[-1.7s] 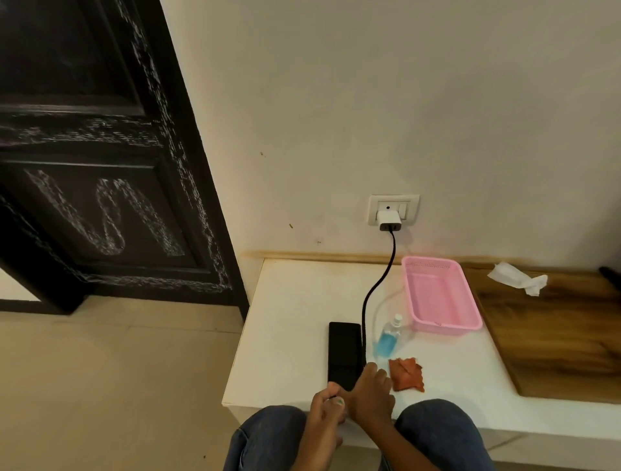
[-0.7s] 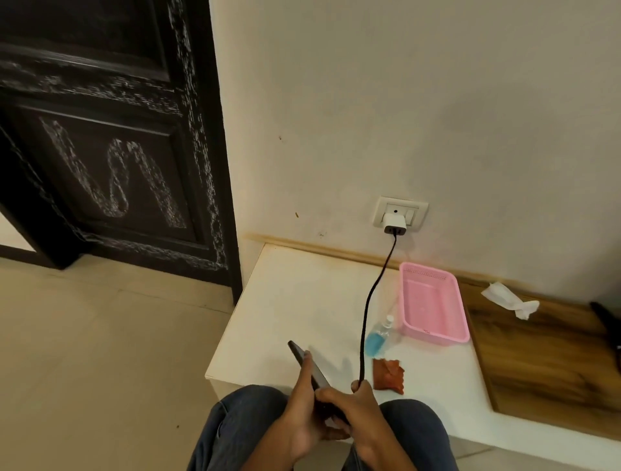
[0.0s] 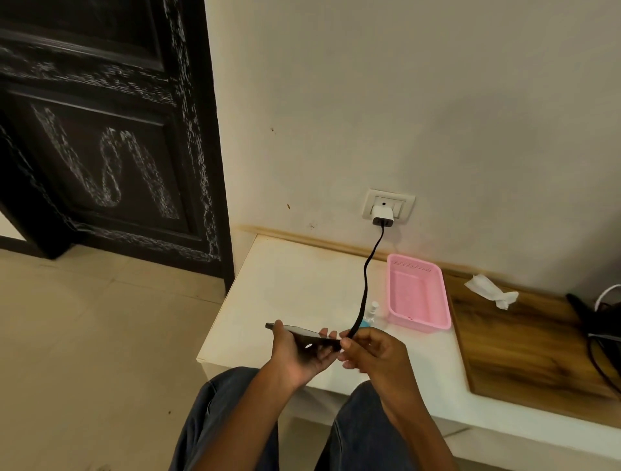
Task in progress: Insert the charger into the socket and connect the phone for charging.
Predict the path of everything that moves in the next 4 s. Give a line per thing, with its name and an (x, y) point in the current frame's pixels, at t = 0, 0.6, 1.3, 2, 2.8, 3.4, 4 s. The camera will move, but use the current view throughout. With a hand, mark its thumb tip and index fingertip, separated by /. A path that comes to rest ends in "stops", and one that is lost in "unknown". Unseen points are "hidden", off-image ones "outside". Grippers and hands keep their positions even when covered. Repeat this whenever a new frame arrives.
black smartphone: (303, 335) (307, 331) (319, 331) (317, 335) (317, 341) (308, 308) (308, 301)
black charging cable: (366, 285) (365, 283) (366, 280) (362, 282) (366, 285) (356, 288) (349, 287)
left hand: (285, 318)/(324, 330) (289, 310)/(329, 328) (310, 322)/(339, 329) (314, 333)/(335, 332) (318, 338)/(338, 335) (289, 293)/(322, 294) (288, 287)/(322, 286)
right hand: (343, 338)/(341, 341) (345, 337)/(345, 331) (351, 335)/(349, 332) (349, 335)/(349, 333) (349, 341)/(348, 344) (339, 351)/(341, 351) (336, 348)/(328, 363)

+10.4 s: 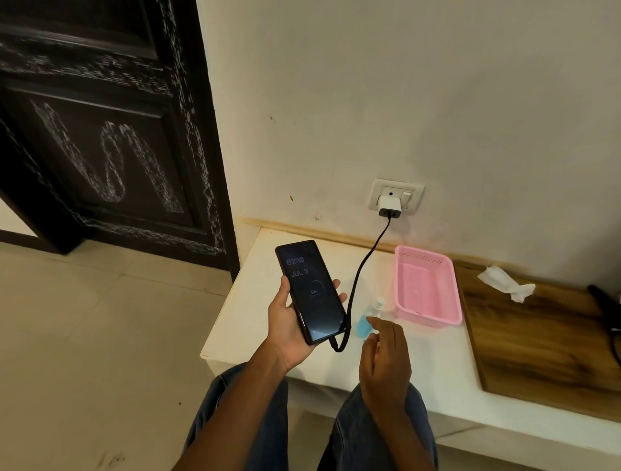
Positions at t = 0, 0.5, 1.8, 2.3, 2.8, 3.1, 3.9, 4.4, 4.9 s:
black smartphone: (311, 291) (311, 292) (288, 305) (287, 303) (287, 305) (289, 308) (301, 296) stops
black charging cable: (353, 285) (353, 285) (330, 262) (350, 257) (351, 258) (342, 251) (331, 245) stops
left hand: (290, 277)/(324, 277) (290, 277)/(324, 276) (256, 299)/(291, 294) (260, 303)/(286, 297) (263, 308)/(282, 305) (272, 308)/(281, 313) (291, 313)/(269, 301) stops
right hand: (371, 328)/(368, 323) (365, 328)/(361, 327) (346, 316)/(345, 319) (344, 300)/(340, 303) (341, 301)/(339, 306) (344, 300)/(341, 304) (342, 304)/(349, 302) (329, 320)/(344, 306) (331, 318)/(343, 302)

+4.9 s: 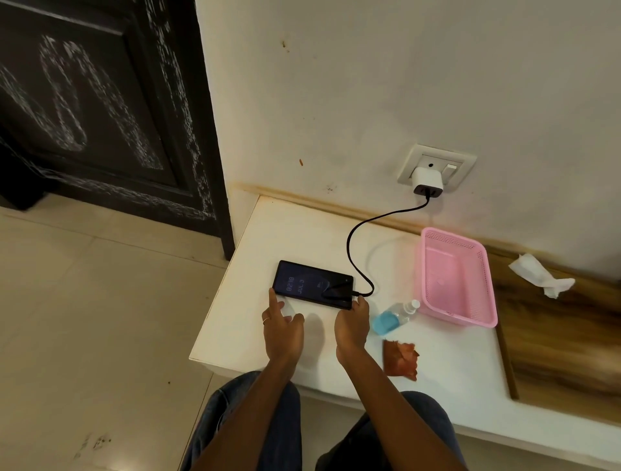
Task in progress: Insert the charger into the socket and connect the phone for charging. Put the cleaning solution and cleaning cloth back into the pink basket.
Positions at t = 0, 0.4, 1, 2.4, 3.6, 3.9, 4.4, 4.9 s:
small spray bottle of blue cleaner: (394, 318) (394, 318) (394, 318) (394, 318) (470, 259) (459, 254) stops
orange cleaning cloth: (400, 359) (400, 359) (400, 359) (400, 359) (400, 359) (403, 359) (404, 362) (414, 349)
left hand: (299, 311)/(271, 289) (300, 313)/(271, 289) (317, 326)/(299, 299) (381, 342)/(372, 314) (395, 351)/(386, 324) (394, 353)/(388, 329) (393, 353)/(386, 341) (403, 344)/(398, 322)
right hand: (347, 316)/(360, 295) (347, 320)/(360, 296) (359, 325)/(361, 310) (398, 325)/(416, 310) (462, 258)/(475, 254) (456, 252)/(466, 249) (465, 260)/(480, 253) (407, 339)/(418, 314)

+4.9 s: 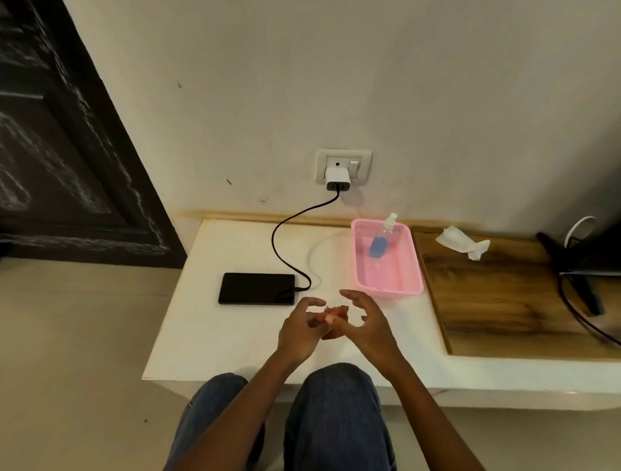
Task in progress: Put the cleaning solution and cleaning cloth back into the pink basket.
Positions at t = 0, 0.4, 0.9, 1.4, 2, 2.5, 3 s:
orange cleaning cloth: (335, 321) (336, 335) (354, 325) (362, 323) (383, 311) (389, 271) (387, 277)
left hand: (331, 321)/(326, 304) (335, 329)/(338, 294) (349, 310)/(349, 302) (354, 305)/(346, 296) (371, 309)/(362, 295) (372, 278)/(375, 258) (377, 276)/(378, 263)
right hand: (329, 314)/(338, 291) (331, 323)/(332, 323) (367, 308)/(363, 306) (370, 316)/(372, 311) (398, 314)/(402, 310) (397, 265)/(394, 263) (391, 275)/(388, 278)

